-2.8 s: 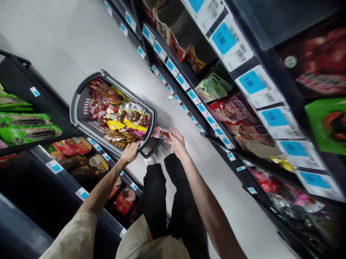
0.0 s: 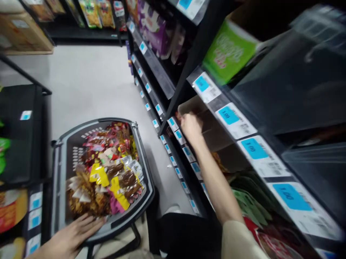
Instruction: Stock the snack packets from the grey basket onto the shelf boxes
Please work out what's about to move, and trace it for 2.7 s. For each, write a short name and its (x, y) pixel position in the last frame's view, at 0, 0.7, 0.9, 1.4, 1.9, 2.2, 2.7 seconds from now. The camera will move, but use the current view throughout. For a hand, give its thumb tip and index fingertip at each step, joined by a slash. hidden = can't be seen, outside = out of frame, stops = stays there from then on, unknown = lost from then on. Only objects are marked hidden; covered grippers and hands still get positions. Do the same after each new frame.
grey shopping basket: hidden (115, 166) (103, 170) stops
yellow and white snack packet: hidden hidden hidden (134, 167) (143, 184) (156, 199) (162, 209)
right hand: (184, 118)/(185, 121) (158, 203)/(159, 192) (163, 210)/(164, 197) (171, 201)/(171, 200) (161, 203)/(167, 186) (160, 208)/(163, 188) (166, 207)/(173, 194)

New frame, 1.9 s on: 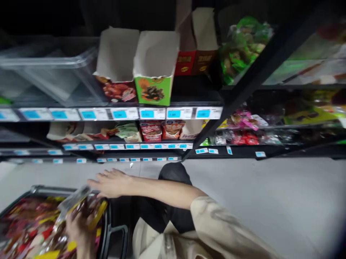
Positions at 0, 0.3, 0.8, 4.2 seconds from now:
yellow and white snack packet: (84, 205) (101, 196) (108, 194) hidden
left hand: (90, 204)/(92, 191) (96, 200)/(99, 189) (109, 207)/(106, 193) (101, 207)/(92, 199)
right hand: (96, 194)/(91, 181) (105, 195)/(94, 186) (106, 189)/(105, 179) (87, 224)/(82, 223)

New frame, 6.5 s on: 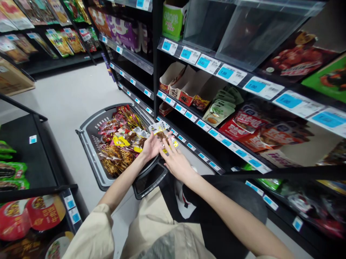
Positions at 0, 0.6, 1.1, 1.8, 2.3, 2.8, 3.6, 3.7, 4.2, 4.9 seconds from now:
yellow and white snack packet: (162, 137) (167, 136) (164, 140) outside hidden hidden hidden hidden hidden hidden
yellow and white snack packet: hidden hidden hidden hidden hidden (137, 139) (146, 132) (151, 137) (168, 143) (168, 142)
left hand: (155, 130)/(167, 131) (155, 132)/(160, 126) (158, 135)/(157, 130) (164, 137)/(165, 133) (164, 138)/(164, 133) (158, 138)/(161, 138) (149, 136)/(149, 127) (152, 136)/(153, 127) (171, 143)/(170, 137) (170, 142)/(168, 136)
right hand: (167, 161)/(160, 148) (172, 140)/(169, 137) (168, 139)/(170, 140) outside/(340, 227) unknown

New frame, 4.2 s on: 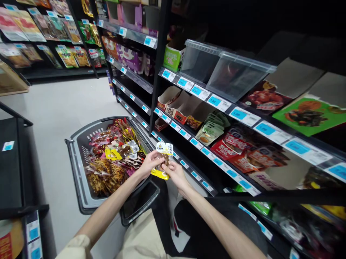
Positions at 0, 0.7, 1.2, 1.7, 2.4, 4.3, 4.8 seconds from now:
yellow and white snack packet: (163, 160) (163, 159) (165, 154) (161, 151) (163, 151) hidden hidden
left hand: (165, 159)/(165, 153) (165, 158)/(162, 152) (163, 157)/(161, 153) (162, 155)/(163, 154) (161, 155)/(163, 152) (166, 159)/(165, 156) (164, 162)/(167, 161)
right hand: (161, 164)/(162, 165) (161, 163)/(165, 164) (166, 165)/(165, 156) (163, 170)/(161, 156) (167, 171)/(161, 156) unknown

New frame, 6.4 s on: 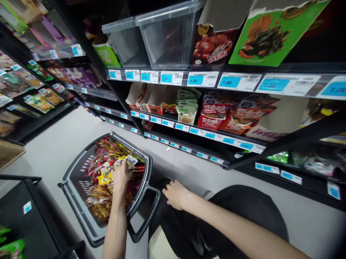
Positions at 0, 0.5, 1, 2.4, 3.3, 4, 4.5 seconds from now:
yellow and white snack packet: (124, 165) (143, 159) (152, 163) (153, 164) (124, 166) (125, 167) (149, 159)
left hand: (128, 169)/(126, 159) (147, 162)/(148, 155) (154, 166)/(154, 163) (151, 165)/(154, 160) (130, 160)/(132, 162) (132, 160)/(132, 163) (147, 158)/(149, 156)
right hand: (167, 204)/(165, 192) (155, 170)/(155, 161) (152, 168)/(155, 163) (155, 170)/(157, 164) (153, 174)/(153, 173) (150, 176)/(152, 175) (155, 166)/(154, 167)

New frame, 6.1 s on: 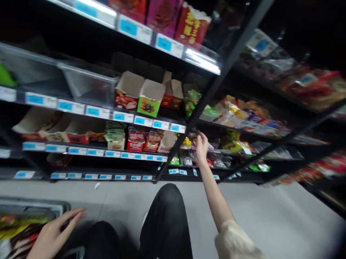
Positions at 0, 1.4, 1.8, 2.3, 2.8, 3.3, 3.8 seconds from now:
red and clear snack packet: hidden hidden outside (41, 219) (84, 201) (88, 207) (72, 183)
left hand: (80, 214)/(85, 212) outside outside (36, 217)/(32, 208) (83, 200)/(76, 191) (81, 205)/(84, 189) (79, 211)/(87, 204)
right hand: (199, 134)/(198, 132) (118, 212)/(113, 205) (119, 213)/(111, 207) (91, 215)/(87, 201) (91, 215)/(94, 201) (105, 210)/(90, 219) (76, 188)/(81, 184)

